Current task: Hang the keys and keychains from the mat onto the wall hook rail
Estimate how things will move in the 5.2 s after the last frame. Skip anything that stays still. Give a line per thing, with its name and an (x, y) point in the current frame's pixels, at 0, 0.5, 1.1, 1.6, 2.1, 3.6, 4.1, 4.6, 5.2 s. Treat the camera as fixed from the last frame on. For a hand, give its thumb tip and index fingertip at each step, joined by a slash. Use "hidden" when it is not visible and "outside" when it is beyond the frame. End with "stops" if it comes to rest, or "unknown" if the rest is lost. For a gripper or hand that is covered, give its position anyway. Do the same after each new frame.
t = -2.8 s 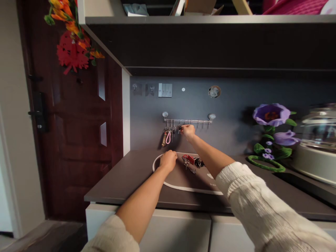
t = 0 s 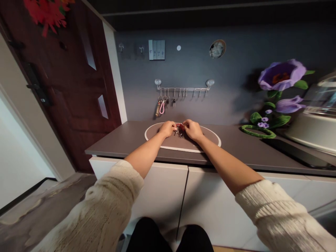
bunch of silver keys: (177, 131) (178, 130) (179, 128) (179, 126) (181, 122) (180, 104) stops
left hand: (176, 129)/(177, 129) (176, 125)/(176, 126) (178, 121)/(178, 122) (180, 120)/(179, 120) (178, 117)/(179, 119) (174, 126)/(175, 128) (175, 127)/(175, 128) (182, 126)/(180, 127) (183, 134)/(181, 134)
right hand: (184, 126)/(182, 124) (184, 126)/(181, 126) (181, 125)/(179, 125) (182, 122)/(181, 124) (184, 117)/(184, 120) (183, 99)/(182, 99) (182, 103)/(181, 102) (187, 107)/(186, 106) (188, 123)/(186, 122)

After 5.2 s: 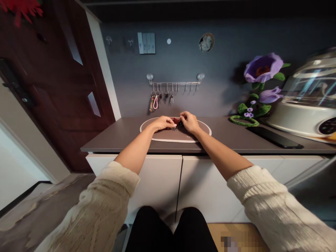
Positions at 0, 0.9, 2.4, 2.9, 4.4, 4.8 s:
silver key on ring: (175, 127) (174, 124) (175, 120) (176, 109) (177, 98) (176, 98)
left hand: (177, 126)/(175, 127) (175, 123)/(174, 124) (176, 117)/(174, 117) (172, 120)/(171, 122) (171, 123)/(171, 125) (170, 122)/(170, 125)
right hand: (181, 116)/(179, 115) (177, 121)/(176, 121) (176, 116)/(175, 118) (177, 106)/(177, 109) (178, 95)/(177, 94) (178, 98)/(177, 97)

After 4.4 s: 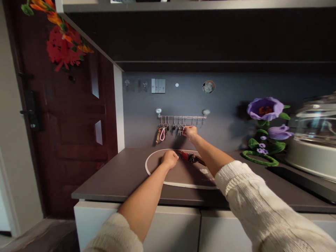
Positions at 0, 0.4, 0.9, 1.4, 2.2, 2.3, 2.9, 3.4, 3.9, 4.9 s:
keys with red cord loop: (182, 154) (182, 154) (182, 154) (182, 154) (180, 153) (180, 154) (179, 153) (178, 150) (183, 148) (194, 144)
left hand: (177, 157)/(178, 160) (177, 157)/(177, 159) (176, 158)/(177, 160) (177, 158)/(178, 157) (177, 154)/(179, 154) (176, 154)/(178, 154) (175, 151)/(176, 151) (176, 142)/(176, 142) (182, 140)/(181, 139) (181, 145)/(180, 148)
right hand: (183, 127)/(183, 127) (184, 131)/(184, 130) (186, 138)/(186, 137) (190, 147)/(188, 148) (190, 150)/(187, 150) (190, 150)/(187, 150) (191, 150)/(189, 149) (192, 147)/(190, 146) (187, 147)/(185, 146) (190, 137)/(190, 139)

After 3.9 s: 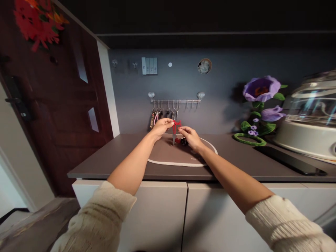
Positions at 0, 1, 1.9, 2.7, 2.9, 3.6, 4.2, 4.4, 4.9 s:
keys with red cord loop: (175, 130) (186, 126) (183, 113) (182, 117) stops
left hand: (175, 123)/(174, 122) (174, 128)/(173, 131) (172, 134)/(171, 135) (171, 134)/(170, 135) (171, 134)/(170, 135) (180, 140)/(183, 139) (183, 144)/(183, 144) (182, 140)/(183, 142) (180, 135)/(182, 136)
right hand: (179, 129)/(178, 129) (183, 120)/(183, 122) (180, 108)/(180, 109) (180, 113)/(180, 115) (179, 116)/(179, 115) (186, 127)/(186, 126) (192, 136)/(189, 136) stops

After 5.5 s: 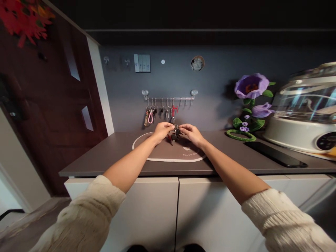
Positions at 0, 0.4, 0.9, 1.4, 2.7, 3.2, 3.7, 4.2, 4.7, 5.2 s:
bunch of black keys: (175, 134) (176, 133) (179, 134) (181, 131) (181, 113) stops
right hand: (180, 129)/(179, 128) (180, 128)/(179, 128) (181, 126)/(181, 126) (185, 122)/(184, 124) (184, 104)/(183, 105) (184, 107)/(183, 109) (184, 109)/(183, 110) (187, 117)/(187, 115) (184, 133)/(184, 133) (184, 139)/(185, 141)

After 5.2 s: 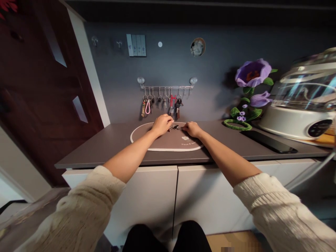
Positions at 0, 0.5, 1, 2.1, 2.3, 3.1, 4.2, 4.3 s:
key ring with long thin key: (177, 128) (179, 126) (181, 124) (179, 119) (177, 118) (177, 120) (188, 108) (188, 104)
left hand: (173, 121)/(173, 122) (173, 122)/(174, 124) (176, 124)/(176, 124) (176, 117)/(175, 117) (174, 113)/(173, 113) (178, 115)/(176, 116) (167, 115)/(168, 118) (167, 116)/(168, 120)
right hand: (182, 129)/(183, 131) (185, 121)/(185, 124) (186, 112)/(186, 116) (188, 110)/(189, 112) (184, 113)/(185, 115) (179, 116)/(179, 116) (188, 101)/(190, 104) (190, 98)/(190, 98)

